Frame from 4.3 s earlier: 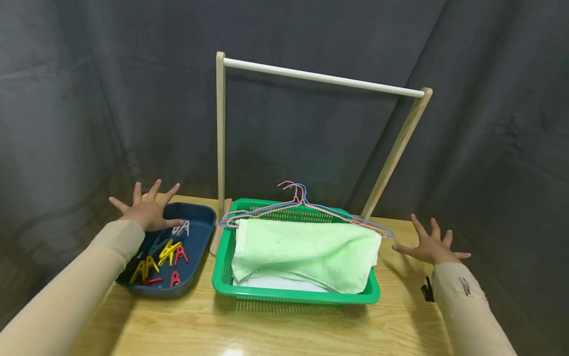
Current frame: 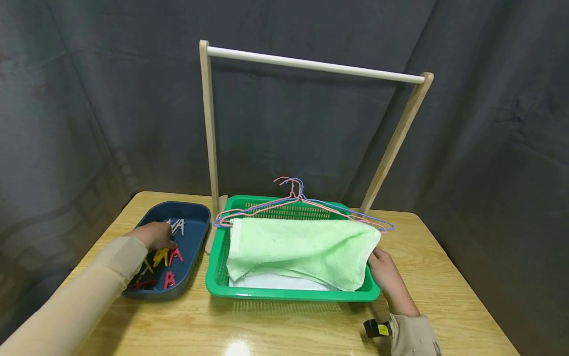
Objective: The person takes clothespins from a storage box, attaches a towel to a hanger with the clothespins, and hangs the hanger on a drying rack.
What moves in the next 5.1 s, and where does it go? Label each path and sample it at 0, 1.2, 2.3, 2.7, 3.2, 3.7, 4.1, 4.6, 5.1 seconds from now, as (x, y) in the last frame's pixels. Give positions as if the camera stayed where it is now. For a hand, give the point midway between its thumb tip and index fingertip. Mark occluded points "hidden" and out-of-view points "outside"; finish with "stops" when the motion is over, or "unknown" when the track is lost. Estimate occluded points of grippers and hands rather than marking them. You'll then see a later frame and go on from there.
yellow clothespin: hidden hidden (171, 243) (172, 242) (171, 237) (177, 235) (181, 229) (188, 218) (194, 215)
left hand: (169, 250) (173, 245) (177, 242) (177, 242) (177, 237) (184, 234) (188, 229) (195, 222) (201, 219)
right hand: (368, 249) (369, 249) (368, 250) (368, 251) (369, 250) (368, 250) (370, 252) (370, 252) (383, 234)

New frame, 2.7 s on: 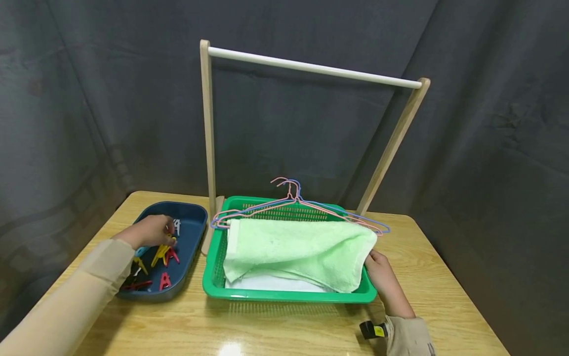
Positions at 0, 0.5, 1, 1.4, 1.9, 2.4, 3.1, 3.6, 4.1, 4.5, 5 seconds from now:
yellow clothespin: (168, 242) (167, 237) (173, 235) (177, 230) (185, 219) (191, 216) (200, 215) (204, 214) stops
pink wire hanger: (295, 202) (295, 202) (295, 202) (295, 202) (295, 202) (295, 202) (295, 202) (297, 203) (297, 202) (297, 201) (301, 189)
left hand: (173, 243) (173, 238) (180, 235) (185, 230) (192, 223) (198, 220) (207, 219) (210, 218) stops
right hand: (365, 252) (365, 252) (365, 252) (366, 253) (367, 253) (380, 236) (351, 213) (344, 215) (341, 218) (341, 215) (348, 204)

